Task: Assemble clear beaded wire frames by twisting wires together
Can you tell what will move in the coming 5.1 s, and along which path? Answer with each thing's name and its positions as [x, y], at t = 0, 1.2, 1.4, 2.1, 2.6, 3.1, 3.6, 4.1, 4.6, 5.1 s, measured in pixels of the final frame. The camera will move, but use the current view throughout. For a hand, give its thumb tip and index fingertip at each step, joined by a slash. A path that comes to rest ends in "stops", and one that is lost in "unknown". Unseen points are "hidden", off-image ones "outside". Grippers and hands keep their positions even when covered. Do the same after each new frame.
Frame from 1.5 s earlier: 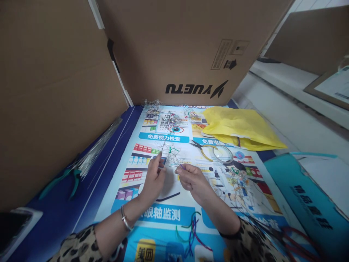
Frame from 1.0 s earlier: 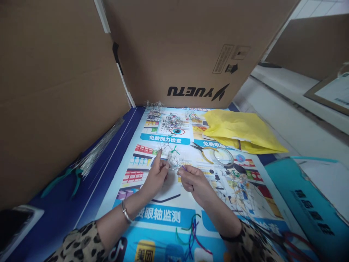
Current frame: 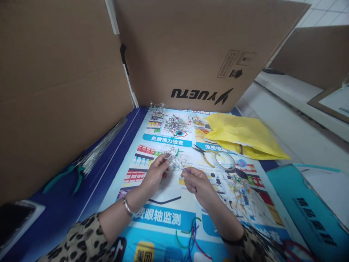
silver wire frame with green tie: [177, 160] [174, 160] [174, 161] [170, 164] [172, 165] [173, 166] [172, 164] [171, 164] stops
left hand: [171, 160]/[171, 155] [166, 172]/[167, 159] [164, 171]/[166, 160] [160, 171]/[159, 168] [157, 169]/[159, 167] [154, 169]/[158, 167] [155, 170]/[159, 168] [154, 170]/[157, 167] [153, 167]/[151, 168] [153, 166]/[149, 162]
right hand: [183, 172]/[184, 177] [177, 176]/[176, 179] [177, 177]/[176, 179] [174, 180]/[174, 183] [176, 179]/[174, 183] [176, 179]/[175, 181] [177, 179]/[176, 182] stops

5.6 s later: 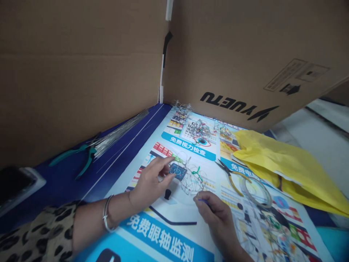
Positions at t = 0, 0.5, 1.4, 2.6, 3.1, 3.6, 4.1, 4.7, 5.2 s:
silver wire frame with green tie: [191, 178] [191, 178] [192, 179] [190, 176] [191, 176] [193, 177] [197, 176] [208, 174] [208, 180]
left hand: [172, 172]/[175, 158] [172, 174]/[174, 167] [172, 177]/[177, 174] [170, 172]/[174, 171] [173, 173]/[174, 171] [173, 174]/[175, 171] [183, 176]/[182, 175] [204, 192]/[202, 182] [204, 190]/[196, 186]
right hand: [197, 199]/[196, 205] [197, 199]/[195, 205] [197, 201]/[194, 205] [197, 198]/[194, 201] [196, 198]/[193, 200] [196, 197]/[192, 197] [198, 197]/[192, 195] [207, 195]/[200, 191] [204, 199]/[198, 193]

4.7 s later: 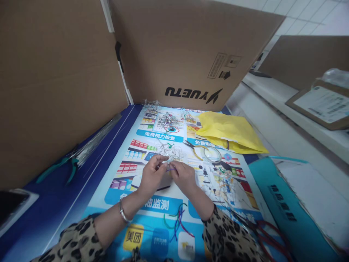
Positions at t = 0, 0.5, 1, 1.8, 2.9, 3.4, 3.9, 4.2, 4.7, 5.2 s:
short purple wire piece: [171, 168] [167, 170] [168, 181] [168, 169] [170, 166] [169, 171] [166, 163] [167, 164] [170, 163] [171, 164]
left hand: [167, 163]/[167, 158] [168, 162]/[164, 162] [161, 161]/[159, 162] [162, 158]/[157, 160] [165, 161]/[161, 160] [162, 158]/[158, 159] [166, 162]/[163, 161] [165, 162]/[163, 162] [167, 172]/[168, 162] [169, 177]/[171, 163]
right hand: [172, 166]/[169, 165] [171, 169]/[167, 166] [168, 184]/[165, 181] [169, 172]/[166, 166] [175, 168]/[171, 166] [176, 172]/[173, 169] [170, 167]/[169, 167] [171, 165]/[169, 165] [172, 165]/[169, 166] [174, 166]/[171, 170]

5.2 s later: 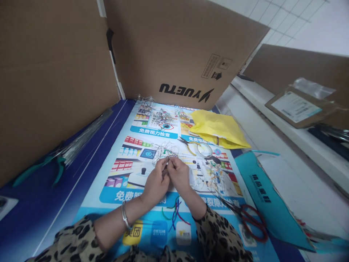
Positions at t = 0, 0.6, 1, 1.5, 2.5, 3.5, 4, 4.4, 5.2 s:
short purple wire piece: [168, 160] [168, 162] [169, 162] [168, 160] [168, 162] [165, 151] stops
left hand: [166, 173]/[168, 158] [166, 174]/[168, 160] [163, 172]/[167, 161] [163, 165]/[166, 160] [166, 162]/[167, 162] [163, 150]/[161, 152] [162, 151]/[159, 151] [162, 154]/[164, 153] [158, 155]/[164, 155]
right hand: [171, 161]/[167, 165] [171, 162]/[168, 165] [172, 164]/[169, 166] [172, 163]/[169, 164] [171, 162]/[167, 164] [170, 154]/[169, 155] [170, 155]/[168, 154] [170, 153]/[170, 153] [167, 151]/[163, 147]

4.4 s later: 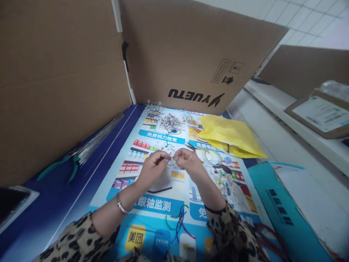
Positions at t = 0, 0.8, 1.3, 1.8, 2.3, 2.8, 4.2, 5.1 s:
silver wire frame with green tie: [170, 157] [169, 157] [168, 159] [167, 160] stops
left hand: [167, 159]/[169, 159] [164, 160]/[169, 160] [167, 158]/[165, 158] [164, 161]/[167, 164] [161, 164]/[168, 165] [163, 167]/[169, 168] [162, 158]/[162, 160] [163, 163]/[166, 164]
right hand: [176, 159]/[175, 159] [173, 157]/[169, 153] [171, 161]/[169, 163] [172, 164]/[165, 155] [170, 158]/[164, 152] [170, 161]/[164, 160] [178, 156]/[173, 156] [171, 164]/[169, 166]

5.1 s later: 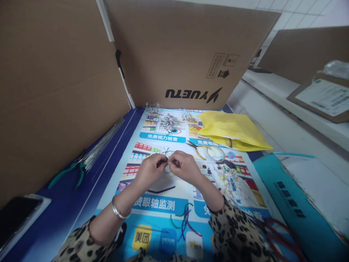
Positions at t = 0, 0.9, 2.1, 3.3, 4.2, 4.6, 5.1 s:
silver wire frame with green tie: [168, 162] [167, 165] [168, 170] [171, 160] stops
bunch of colored wire pieces: [185, 221] [185, 221] [185, 221] [185, 221] [183, 228] [188, 207] [188, 206]
left hand: [164, 163]/[167, 163] [165, 161]/[163, 162] [162, 161]/[166, 163] [166, 156]/[164, 155] [174, 207]/[176, 208] [176, 213]/[179, 206] [174, 206]/[177, 206]
right hand: [172, 164]/[169, 166] [172, 163]/[169, 165] [172, 162]/[169, 163] [204, 187]/[203, 192] [191, 217]/[190, 221] [196, 203]/[197, 204] [198, 205]/[198, 198]

